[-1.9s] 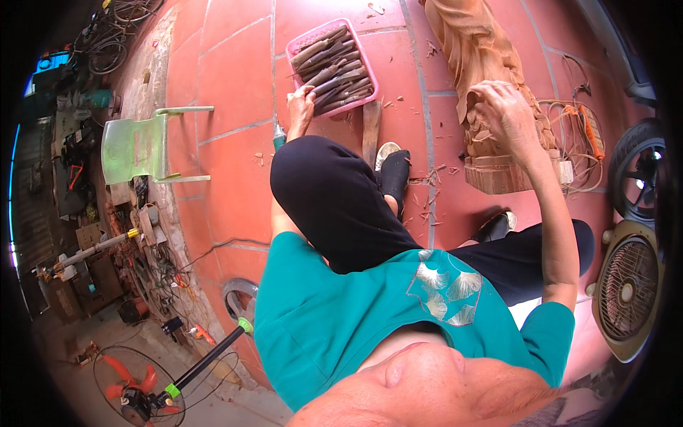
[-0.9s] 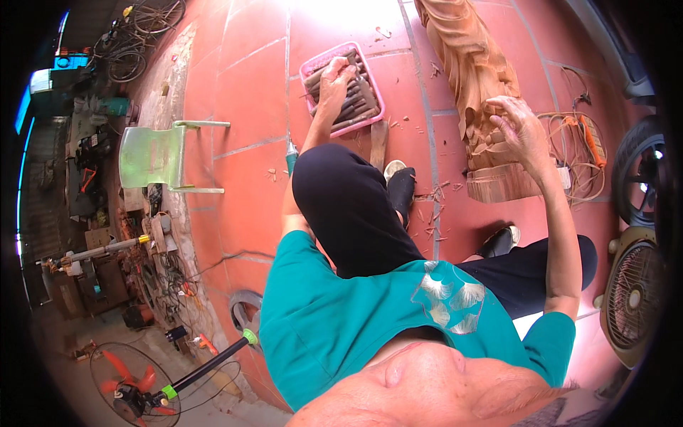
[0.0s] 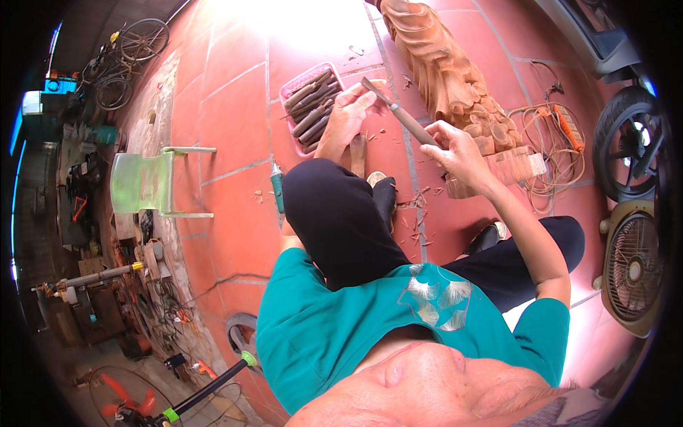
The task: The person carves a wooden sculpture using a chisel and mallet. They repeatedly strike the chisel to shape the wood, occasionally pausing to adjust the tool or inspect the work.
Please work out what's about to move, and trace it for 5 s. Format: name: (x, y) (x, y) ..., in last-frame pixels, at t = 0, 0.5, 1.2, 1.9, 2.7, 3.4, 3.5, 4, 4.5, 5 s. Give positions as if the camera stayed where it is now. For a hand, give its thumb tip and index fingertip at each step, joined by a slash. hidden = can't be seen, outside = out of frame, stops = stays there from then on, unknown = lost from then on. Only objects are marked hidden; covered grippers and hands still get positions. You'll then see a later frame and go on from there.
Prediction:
wide-bladed chisel with wooden handle: (402, 115) (399, 118) (312, 132) hidden hidden hidden hidden hidden hidden hidden
narrow-bladed chisel with wooden handle: hidden hidden hidden (319, 137) (371, 130) (431, 153) (450, 139) (524, 79) (526, 84) (493, 71)
long wooden bar mallet: (359, 158) (359, 158) (359, 158) (359, 158) (359, 158) (359, 158) (359, 158) (356, 164) (351, 163) (347, 109)
left hand: (370, 90)/(382, 85) (363, 90)/(372, 88) (327, 123)/(331, 121) (337, 134)/(336, 133) (361, 103)/(365, 104) (377, 104)/(381, 111) (357, 109)/(360, 115) (351, 188)/(347, 190) (333, 210)/(329, 210) (339, 132)/(333, 127)
right hand: (423, 150)/(425, 138) (427, 156)/(424, 133) (466, 129)/(466, 109) (465, 130)/(464, 110) (447, 139)/(440, 116) (429, 164)/(425, 149) (439, 148)/(438, 131) (513, 81)/(512, 69) (516, 84)/(514, 77) (485, 75)/(486, 70)

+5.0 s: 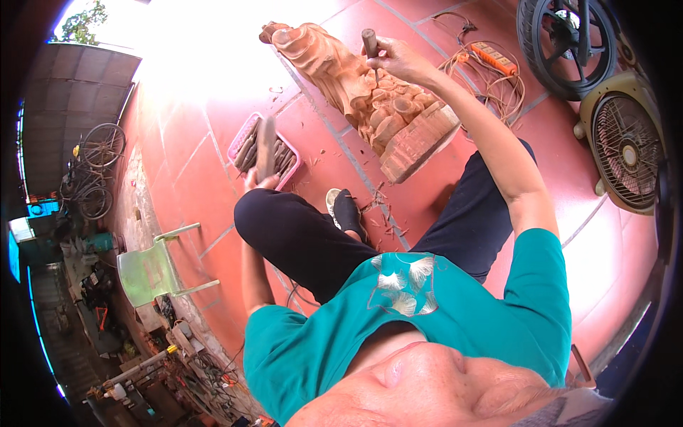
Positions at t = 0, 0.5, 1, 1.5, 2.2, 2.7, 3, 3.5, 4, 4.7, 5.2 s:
narrow-bladed chisel with wooden handle: (372, 53) (372, 58) (372, 60) (375, 56) (375, 56) (387, 49) (394, 33) (386, 45) (382, 47) (387, 45) (378, 56)
long wooden bar mallet: (266, 155) (272, 77) (326, 74) (327, 78) (330, 75) (327, 74) (320, 72) (326, 65) (337, 59) (321, 70) (315, 70)
left hand: (274, 174)/(269, 171) (297, 67)/(277, 44) (357, 74)/(328, 31) (357, 78)/(333, 34) (359, 75)/(335, 32) (353, 74)/(327, 34) (347, 72)/(318, 34) (357, 65)/(327, 27) (364, 61)/(339, 22) (347, 69)/(320, 32) (354, 66)/(325, 25)
right hand: (366, 61)/(366, 56) (367, 69)/(367, 61) (366, 70)/(366, 63) (364, 66)/(365, 58) (367, 62)/(368, 55) (376, 53)/(379, 53) (382, 35)/(384, 36) (377, 51)/(379, 51) (370, 53)/(376, 52) (378, 49)/(386, 48) (371, 64)/(376, 58)

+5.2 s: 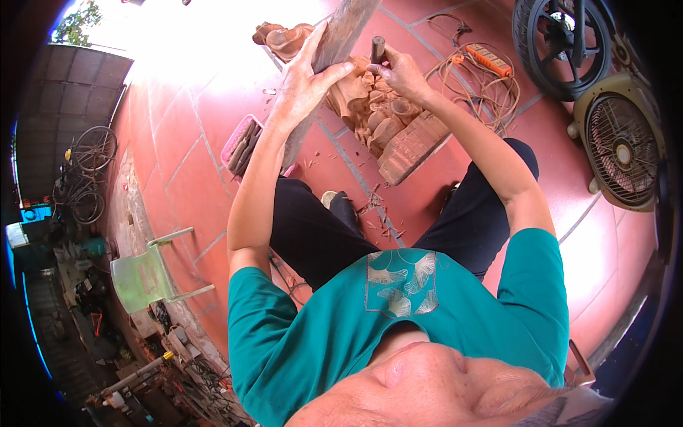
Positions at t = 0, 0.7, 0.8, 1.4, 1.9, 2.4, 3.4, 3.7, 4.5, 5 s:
narrow-bladed chisel with wooden handle: (377, 58) (386, 52) (395, 48) (371, 66) (368, 65) (388, 51) (363, 62) (362, 56) (370, 59) (374, 58)
left hand: (356, 68)/(325, 25) (354, 79)/(334, 36) (348, 81)/(327, 37) (353, 74)/(325, 30) (352, 77)/(329, 35) (343, 74)/(314, 34) (346, 69)/(316, 30) (338, 69)/(310, 33) (336, 73)/(306, 40) (347, 71)/(315, 33)
right hand: (369, 65)/(374, 59) (374, 59)/(382, 55) (380, 51)/(390, 52) (358, 75)/(369, 68) (358, 75)/(369, 71) (371, 57)/(386, 57) (350, 70)/(362, 58) (350, 71)/(363, 60) (357, 68)/(374, 64) (360, 70)/(376, 64)

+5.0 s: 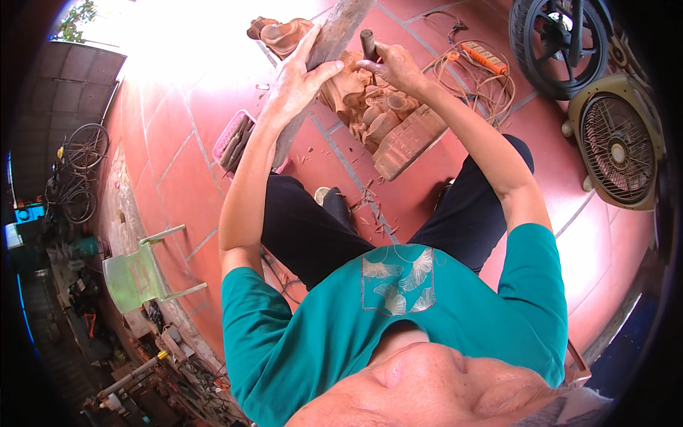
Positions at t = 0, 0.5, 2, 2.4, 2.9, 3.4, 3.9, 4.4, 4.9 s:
narrow-bladed chisel with wooden handle: (370, 53) (367, 57) (370, 64) (383, 54) (388, 49) (382, 50) (379, 52) (375, 56) (376, 48)
right hand: (357, 65)/(372, 59) (355, 68)/(370, 62) (359, 72)/(371, 69) (369, 65)/(383, 62) (377, 58)/(382, 48) (373, 60)/(376, 54) (370, 63)/(373, 54) (364, 67)/(368, 57) (363, 65)/(374, 55)

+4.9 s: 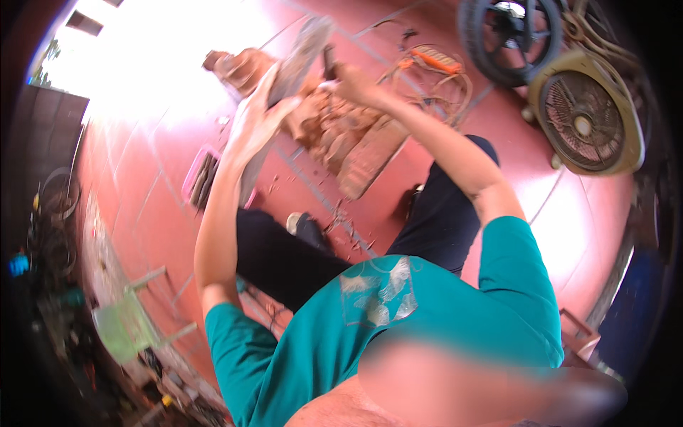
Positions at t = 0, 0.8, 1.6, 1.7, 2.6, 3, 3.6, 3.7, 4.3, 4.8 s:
narrow-bladed chisel with wooden handle: (330, 68) (320, 74) (319, 74) (320, 73) (319, 72) (311, 76) (333, 74) (333, 75) (323, 79) (311, 90)
long wooden bar mallet: (280, 96) (278, 113) (287, 122) (288, 122) (289, 119) (282, 123) (276, 113) (275, 114) (270, 115) (259, 119)
left hand: (298, 99)/(275, 62) (299, 106)/(284, 74) (302, 103)/(298, 110) (303, 103)/(299, 110) (303, 102)/(299, 110) (294, 104)/(296, 106) (289, 93)/(288, 96) (288, 91)/(288, 94) (286, 92)/(285, 95) (274, 94)/(271, 93)
right hand: (318, 88)/(328, 76) (309, 92)/(321, 78) (310, 93)/(321, 76) (310, 92)/(320, 75) (308, 91)/(318, 75) (306, 95)/(310, 76) (325, 91)/(326, 80) (325, 90)/(326, 80) (317, 93)/(317, 84) (309, 102)/(316, 93)

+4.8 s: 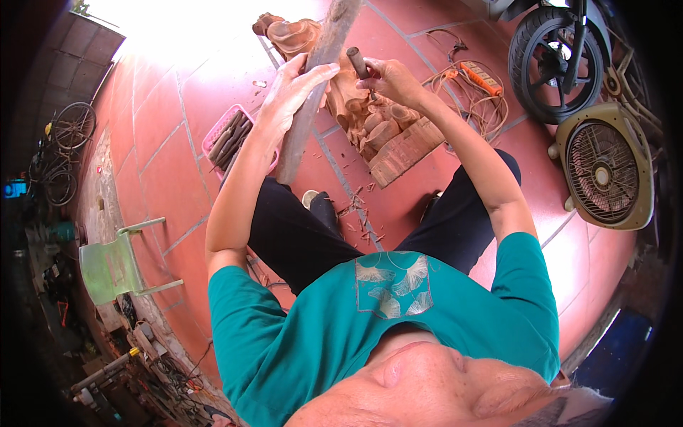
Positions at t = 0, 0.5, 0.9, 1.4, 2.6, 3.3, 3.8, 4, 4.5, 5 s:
narrow-bladed chisel with wooden handle: (363, 73) (361, 72) (375, 63) (362, 70) (357, 76) (354, 73) (351, 75) (353, 74) (373, 64) (369, 73)
long wooden bar mallet: (313, 83) (308, 81) (309, 85) (305, 84) (307, 91) (297, 87) (293, 89) (299, 95) (303, 88) (317, 86)
left hand: (336, 63)/(330, 63) (335, 70)/(319, 57) (336, 77)/(317, 61) (332, 74)/(317, 58) (332, 83)/(310, 66) (325, 76)/(308, 58) (323, 75)/(304, 64) (324, 85)/(304, 68) (330, 76)/(313, 55) (345, 82)/(317, 59)

